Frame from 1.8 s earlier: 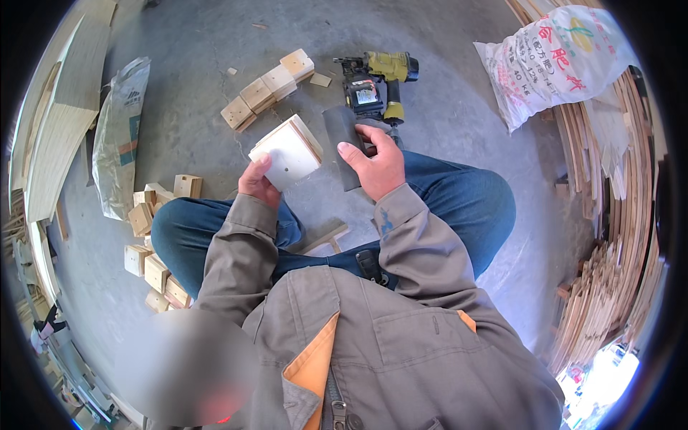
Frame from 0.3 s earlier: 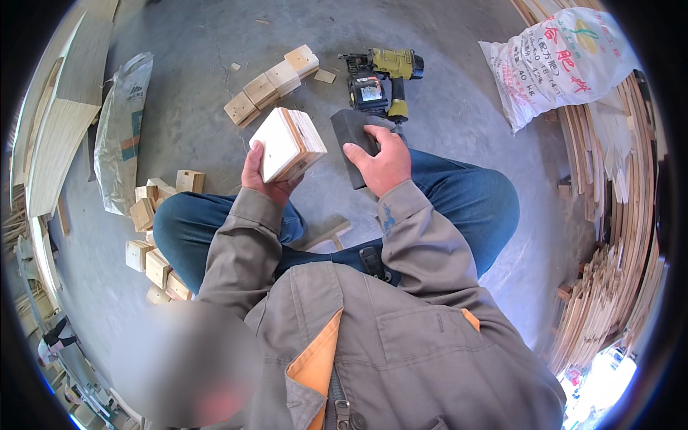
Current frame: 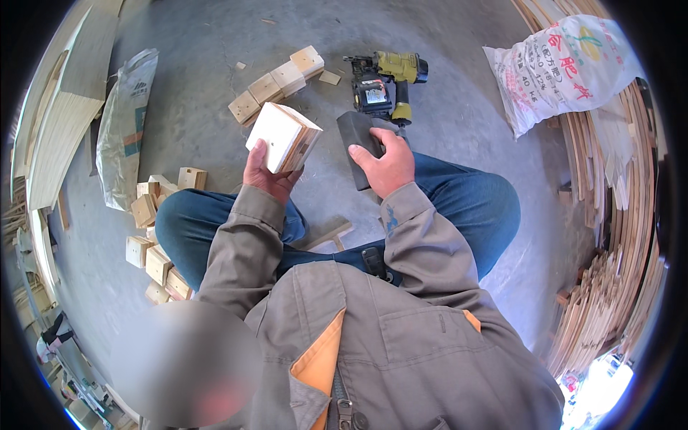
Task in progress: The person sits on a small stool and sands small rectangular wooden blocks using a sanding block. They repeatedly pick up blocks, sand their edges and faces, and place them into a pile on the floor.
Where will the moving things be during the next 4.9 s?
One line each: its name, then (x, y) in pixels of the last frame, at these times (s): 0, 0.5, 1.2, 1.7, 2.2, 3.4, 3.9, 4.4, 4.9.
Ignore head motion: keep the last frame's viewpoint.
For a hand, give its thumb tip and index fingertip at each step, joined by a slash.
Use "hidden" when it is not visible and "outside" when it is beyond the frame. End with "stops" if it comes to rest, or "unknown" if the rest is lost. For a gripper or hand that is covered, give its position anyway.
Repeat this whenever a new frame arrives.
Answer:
dark sanding block: (358, 146) (361, 145) (431, 112) (470, 104) (487, 111) (472, 102) (467, 107) (467, 113) (456, 112)
pale-faced wooden block: (284, 138) (279, 135) (244, 122) (126, 138) (140, 252) (145, 227) (169, 189) (181, 186) (189, 195)
left hand: (258, 139)/(276, 138) (257, 141)/(268, 136) (207, 138)/(253, 136) (99, 169)/(131, 154) (128, 270)/(149, 261) (132, 239)/(141, 240) (159, 192)/(166, 198) (171, 183)/(179, 192) (171, 199)/(175, 208)
right hand: (354, 150)/(374, 131) (355, 148)/(374, 131) (444, 110)/(441, 97) (491, 102)/(483, 94) (506, 109)/(498, 99) (483, 96)/(484, 88) (481, 100)/(480, 89) (477, 105)/(479, 94) (463, 104)/(468, 88)

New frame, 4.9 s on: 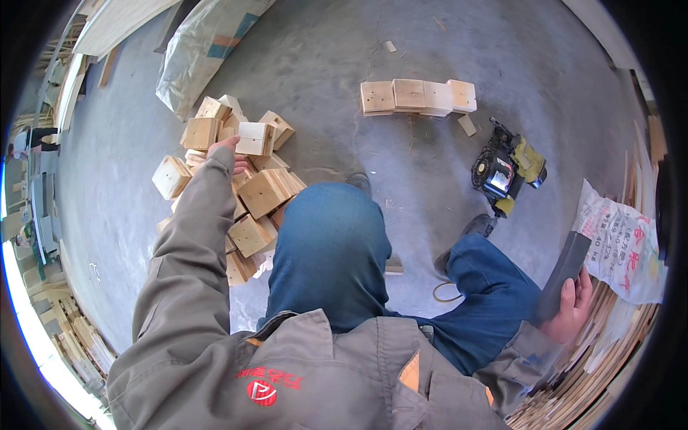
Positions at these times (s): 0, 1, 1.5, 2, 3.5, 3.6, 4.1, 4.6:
dark sanding block: (563, 276) (566, 293) (562, 303) (556, 299) (496, 251) (499, 257) (491, 261) (485, 258)
wooden block with brown-streaked side: (377, 98) (377, 98) (369, 103) (417, 116) (454, 243) (450, 235) (455, 223) (453, 225)
left hand: (238, 136)/(235, 147) (362, 111)/(374, 69) (361, 114)/(358, 87) (410, 113)/(395, 114) (432, 246)/(453, 220) (432, 238)/(446, 216) (436, 206)/(451, 205) (440, 220)/(451, 208)
right hand: (574, 282)/(581, 262) (575, 309)/(581, 289) (572, 315)/(580, 298) (558, 307)/(575, 291) (498, 257)/(511, 241) (502, 265)/(515, 245) (495, 269)/(505, 246) (488, 264)/(499, 245)

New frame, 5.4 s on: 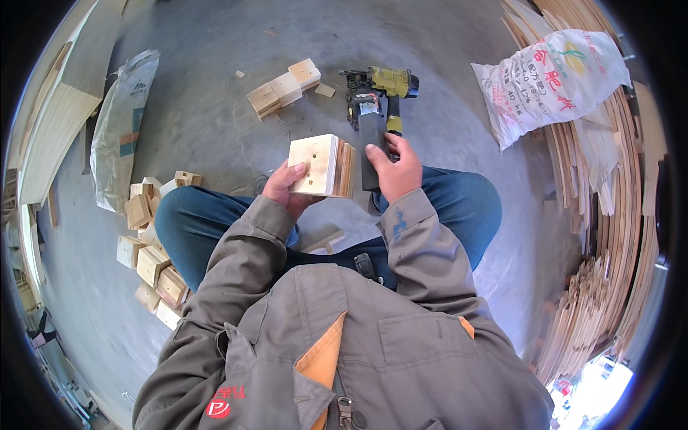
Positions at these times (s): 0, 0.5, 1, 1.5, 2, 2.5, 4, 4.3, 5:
dark sanding block: (372, 149) (361, 153) (350, 173) (355, 159) (356, 163) (359, 161) (361, 148) (364, 149) (382, 153)
wooden block with brown-streaked side: (321, 167) (321, 172) (300, 154) (314, 160) (290, 147) (296, 146) (225, 132) (199, 131) (125, 250)
left hand: (302, 163)/(314, 148) (309, 172)/(314, 152) (281, 152)/(292, 143) (293, 154)/(304, 145) (269, 146)/(278, 142) (284, 151)/(286, 149) (219, 145)/(235, 133) (191, 149)/(211, 131) (140, 260)/(140, 245)
right hand: (367, 150)/(383, 136) (360, 154)/(372, 139) (348, 176)/(360, 156) (352, 160)/(366, 142) (354, 165)/(364, 145) (357, 162)/(371, 143) (355, 154)/(375, 128) (359, 154)/(379, 128) (380, 154)/(399, 132)

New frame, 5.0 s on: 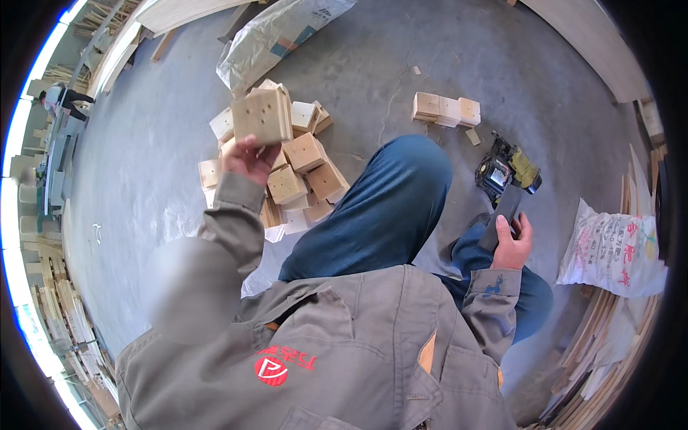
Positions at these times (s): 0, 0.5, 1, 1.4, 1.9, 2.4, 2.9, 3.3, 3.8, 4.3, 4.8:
dark sanding block: (501, 217) (499, 215) (490, 217) (486, 219) (483, 213) (494, 219) (496, 219) (488, 213) (488, 211) (488, 218) (494, 224)
wooden block with brown-streaked side: (262, 117) (311, 194) (294, 110) (292, 104) (295, 116) (295, 116) hidden hidden hidden hidden hidden
layered plywood block: (426, 106) (426, 106) (426, 106) (426, 106) (426, 106) (426, 106) (426, 106) (426, 106) (428, 106) (399, 103) (435, 128)
left hand: (254, 138)/(260, 127) (303, 206)/(306, 197) (283, 112)/(284, 117) (285, 105)/(282, 107) (266, 105)/(261, 109) (292, 108)/(288, 109) (358, 76)/(347, 63) (402, 107)/(410, 75) (419, 119)/(425, 90) (395, 114)/(390, 89) (429, 136)/(420, 104)
right hand: (502, 217)/(520, 211) (497, 216)/(514, 209) (489, 220)/(508, 213) (484, 220)/(503, 214) (481, 215)/(501, 204) (490, 221)/(510, 212) (492, 222)/(514, 215) (483, 224)/(505, 211) (492, 215)/(497, 219) (488, 228)/(499, 221) (488, 229)/(513, 219)

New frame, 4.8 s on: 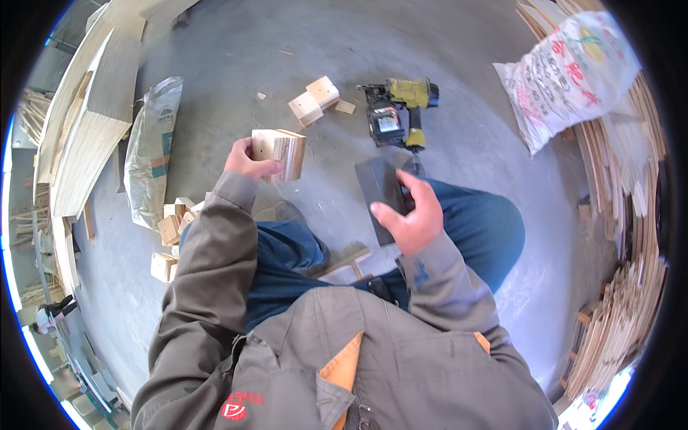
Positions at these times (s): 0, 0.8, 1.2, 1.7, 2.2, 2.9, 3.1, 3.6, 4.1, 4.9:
dark sanding block: (381, 199) (380, 189) (346, 192) (352, 190) (354, 183) (363, 186) (351, 184) stops
layered plywood block: (278, 154) (319, 196) (303, 180) (306, 177) (305, 172) (297, 170) (297, 171) (291, 167) (307, 174) (313, 171)
left hand: (277, 166)/(257, 142) (312, 199)/(308, 186) (280, 176)/(305, 182) (279, 174)/(307, 176) (281, 171)/(300, 168) (274, 171)/(295, 166) (278, 175)/(292, 165) (255, 170)/(289, 166) (264, 169)/(302, 159) (303, 184)/(304, 159)
right hand: (376, 210)/(399, 175) (371, 194)/(389, 169) (342, 208)/(362, 168) (347, 202)/(366, 168) (348, 206)/(370, 160) (359, 206)/(373, 163) (347, 208)/(364, 162) (359, 211)/(362, 172) (350, 199)/(369, 159) (351, 202)/(367, 163)

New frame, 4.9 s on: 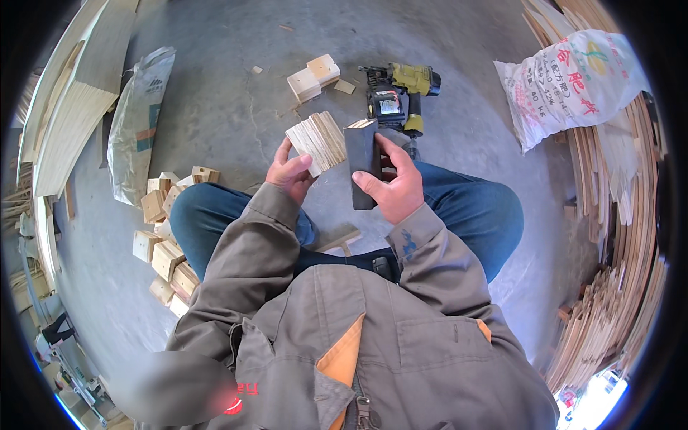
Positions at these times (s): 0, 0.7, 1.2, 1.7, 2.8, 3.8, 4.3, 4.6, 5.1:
dark sanding block: (362, 162) (368, 159) (352, 147) (343, 146) (348, 171) (367, 164) (375, 160) (392, 169) (379, 169)
layered plywood block: (317, 143) (321, 152) (311, 140) (301, 138) (296, 133) (262, 121) (110, 145) (158, 196) (169, 222)
left hand: (306, 156)/(305, 132) (298, 146)/(305, 149) (292, 140)/(312, 143) (282, 143)/(308, 140) (264, 138)/(306, 124) (219, 137)/(267, 114) (88, 163)/(100, 151) (150, 200)/(139, 195) (171, 228)/(147, 209)
right hand: (358, 177)/(376, 139) (360, 172)/(383, 135) (343, 173)/(369, 128) (337, 181)/(363, 131) (351, 170)/(350, 148) (371, 165)/(375, 140) (385, 159)/(384, 136) (400, 163)/(397, 147) (382, 163)/(386, 147)

